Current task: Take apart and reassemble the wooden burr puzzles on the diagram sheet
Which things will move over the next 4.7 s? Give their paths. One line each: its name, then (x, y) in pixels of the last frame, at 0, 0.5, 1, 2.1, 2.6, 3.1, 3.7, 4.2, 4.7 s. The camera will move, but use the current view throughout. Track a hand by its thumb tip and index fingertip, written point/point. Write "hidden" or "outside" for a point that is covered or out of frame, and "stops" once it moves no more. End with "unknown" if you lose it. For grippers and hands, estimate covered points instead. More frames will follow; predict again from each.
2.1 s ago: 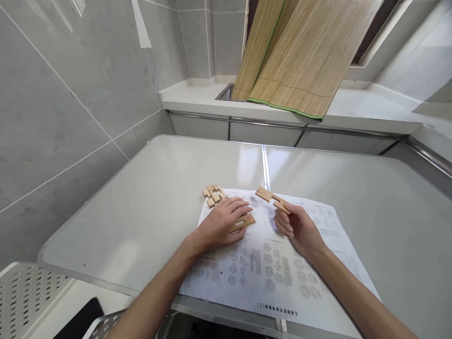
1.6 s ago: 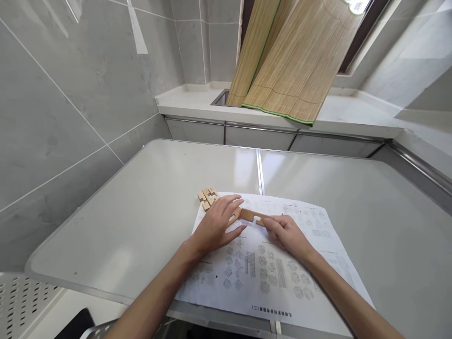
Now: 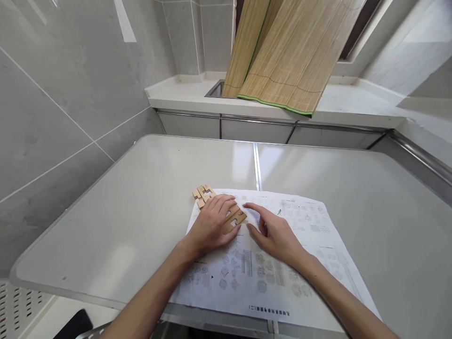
light notched wooden block: (198, 198) (200, 199) (202, 199) (229, 221) (240, 224) (242, 219) (243, 224) (237, 217) (239, 216)
light notched wooden block: (203, 194) (207, 198) (206, 196) (237, 219) (248, 224) (258, 217) (264, 208) (259, 209) (253, 213)
light notched wooden block: (209, 191) (212, 196) (211, 193) (246, 218) (256, 225) (267, 214) (273, 211) (268, 215) (262, 217)
left hand: (239, 225)/(241, 208) (220, 200)/(215, 189) (216, 197)/(208, 185) (250, 234)/(246, 204) (258, 251)/(250, 205) (256, 243)/(244, 203) (252, 245)/(250, 208) (246, 233)/(241, 206) (251, 232)/(242, 204)
right hand: (252, 226)/(245, 208) (252, 225)/(245, 210) (253, 224)/(245, 212) (252, 214)/(243, 211) (253, 213)/(236, 216) (256, 212)/(248, 207) (260, 207)/(267, 222) (256, 212)/(258, 218) (254, 216)/(250, 215)

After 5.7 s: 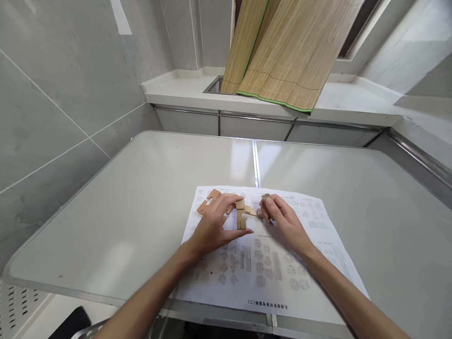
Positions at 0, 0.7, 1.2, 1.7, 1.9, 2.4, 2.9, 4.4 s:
light notched wooden block: (267, 203) (266, 209) (267, 206) (266, 210) (265, 209) (285, 205) (266, 217) (269, 219)
left hand: (253, 234)/(245, 201) (254, 234)/(244, 199) (252, 231)/(242, 199) (254, 231)/(243, 198) (253, 233)/(242, 198) (252, 224)/(239, 195) (249, 224)/(238, 196) (253, 229)/(246, 199)
right hand: (268, 198)/(266, 214) (266, 200)/(256, 202) (271, 196)/(261, 200) (271, 199)/(259, 193) (271, 199)/(261, 192) (268, 196)/(277, 209) (250, 213)/(251, 211) (248, 220)/(246, 208)

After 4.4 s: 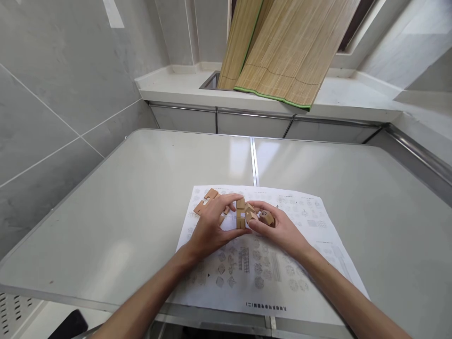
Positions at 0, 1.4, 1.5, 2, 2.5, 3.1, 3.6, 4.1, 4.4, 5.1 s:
light notched wooden block: (241, 213) (236, 208) (236, 208) (237, 210) (240, 213) (242, 217) (244, 219) (232, 205) (232, 205) (243, 220)
light notched wooden block: (267, 218) (272, 212) (271, 212) (258, 210) (251, 211) (243, 216) (244, 212) (232, 200) (232, 199) (246, 215)
left hand: (251, 229)/(243, 199) (251, 226)/(236, 195) (250, 225)/(236, 194) (249, 226)/(238, 197) (251, 230)/(240, 199) (252, 232)/(245, 205) (255, 239)/(246, 205) (247, 220)/(232, 193) (249, 223)/(233, 192) (254, 238)/(250, 208)
right hand: (245, 220)/(243, 207) (274, 190)/(260, 215) (272, 189)/(261, 217) (262, 199)/(250, 210) (254, 213)/(247, 196) (245, 220)/(250, 215) (248, 212)/(250, 210) (240, 227)/(246, 205) (250, 213)/(247, 202) (245, 225)/(249, 209)

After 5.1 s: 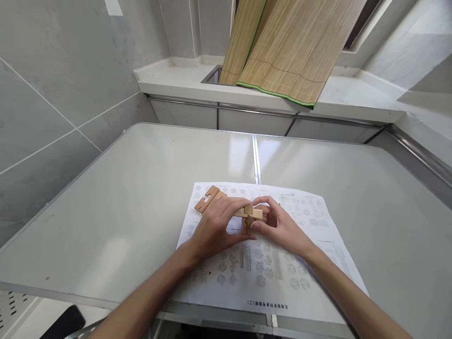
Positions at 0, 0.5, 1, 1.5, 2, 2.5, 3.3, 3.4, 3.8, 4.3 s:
flat wooden slat with side notch: (224, 212) (224, 212) (224, 212) (224, 212) (224, 212) (233, 228) (235, 229) (240, 217) (255, 200) (257, 197)
flat wooden slat with center slot: (219, 199) (219, 199) (219, 199) (219, 199) (219, 199) (219, 199) (226, 211) stops
light notched wooden block: (247, 218) (246, 218) (259, 200) (310, 191) (313, 196) stops
light notched wooden block: (251, 222) (247, 220) (258, 205) (310, 194) stops
light notched wooden block: (249, 213) (246, 214) (259, 197) (314, 189) (316, 196) stops
left hand: (257, 236)/(253, 207) (257, 239)/(251, 204) (253, 230)/(240, 186) (212, 189)/(204, 177) (209, 190)/(201, 201) (217, 195)/(210, 203) (221, 204)/(219, 208) (221, 205)/(219, 208) (230, 218)/(225, 213) (230, 213)/(227, 213)
right hand: (248, 223)/(252, 207) (255, 214)/(250, 219) (267, 194)/(263, 220) (308, 183)/(306, 193) (307, 184)/(303, 193) (234, 242)/(232, 214) (241, 230)/(242, 232) (246, 218)/(247, 223) (260, 201)/(262, 212) (263, 198)/(263, 208)

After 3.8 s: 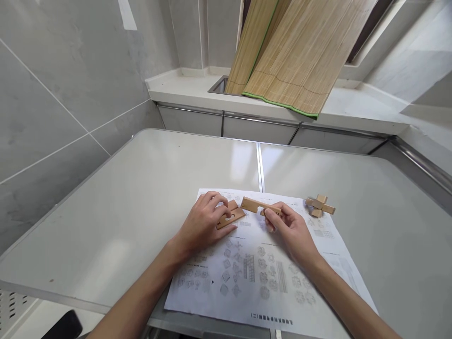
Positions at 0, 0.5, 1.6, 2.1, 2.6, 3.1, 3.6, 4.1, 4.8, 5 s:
flat wooden slat with side notch: (261, 207) (262, 204) (255, 215) (254, 216) (250, 220) (250, 223) (252, 224) (251, 219) (248, 224) (248, 224)
flat wooden slat with center slot: (231, 218) (233, 218) (237, 204) (241, 205) (244, 207) (247, 210) (252, 212) (258, 216) (256, 217) (254, 219)
left hand: (235, 225)/(230, 219) (235, 220)/(232, 220) (239, 214)/(244, 195) (236, 221)/(245, 193) (240, 225)/(252, 199) (240, 226)/(256, 203) (244, 229)/(259, 204) (248, 232)/(264, 207) (243, 227)/(261, 209) (242, 227)/(259, 210)
right hand: (265, 209)/(267, 219) (269, 206)/(268, 216) (257, 218)/(253, 224) (256, 219)/(249, 222) (252, 223)/(250, 238) (253, 222)/(252, 238) (254, 221)/(251, 236) (254, 219)/(258, 238) (253, 221)/(257, 241) (253, 219)/(258, 242)

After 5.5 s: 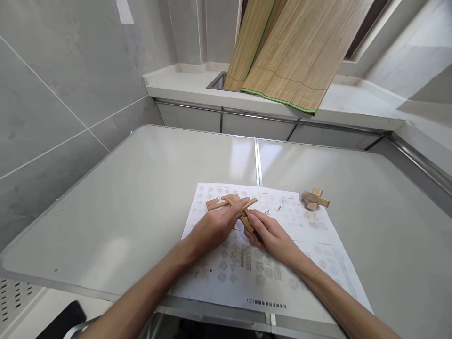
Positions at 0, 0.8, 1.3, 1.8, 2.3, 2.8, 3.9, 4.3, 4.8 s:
flat wooden slat with side notch: (242, 214) (251, 221) (234, 201) (231, 207) (231, 212) (239, 222) (248, 223) stops
flat wooden slat with center slot: (246, 205) (248, 216) (229, 198) (229, 197) (233, 203) (242, 213) (250, 214) stops
flat wooden slat with side notch: (220, 202) (220, 202) (220, 202) (252, 220) (251, 223) (258, 209) (245, 217) stops
left hand: (238, 215)/(253, 201) (243, 212)/(242, 215) (229, 190)/(227, 200) (226, 187)/(230, 194) (230, 190)/(230, 206) (237, 202)/(235, 212) (244, 207)/(242, 210) (241, 205)/(243, 207) (239, 205)/(239, 208)
right hand: (248, 213)/(252, 233) (254, 219)/(253, 238) (257, 205)/(258, 217) (242, 241)/(239, 200) (249, 244)/(241, 207) (256, 211)/(252, 200) (242, 232)/(244, 200) (239, 231)/(247, 202) (238, 233)/(247, 204)

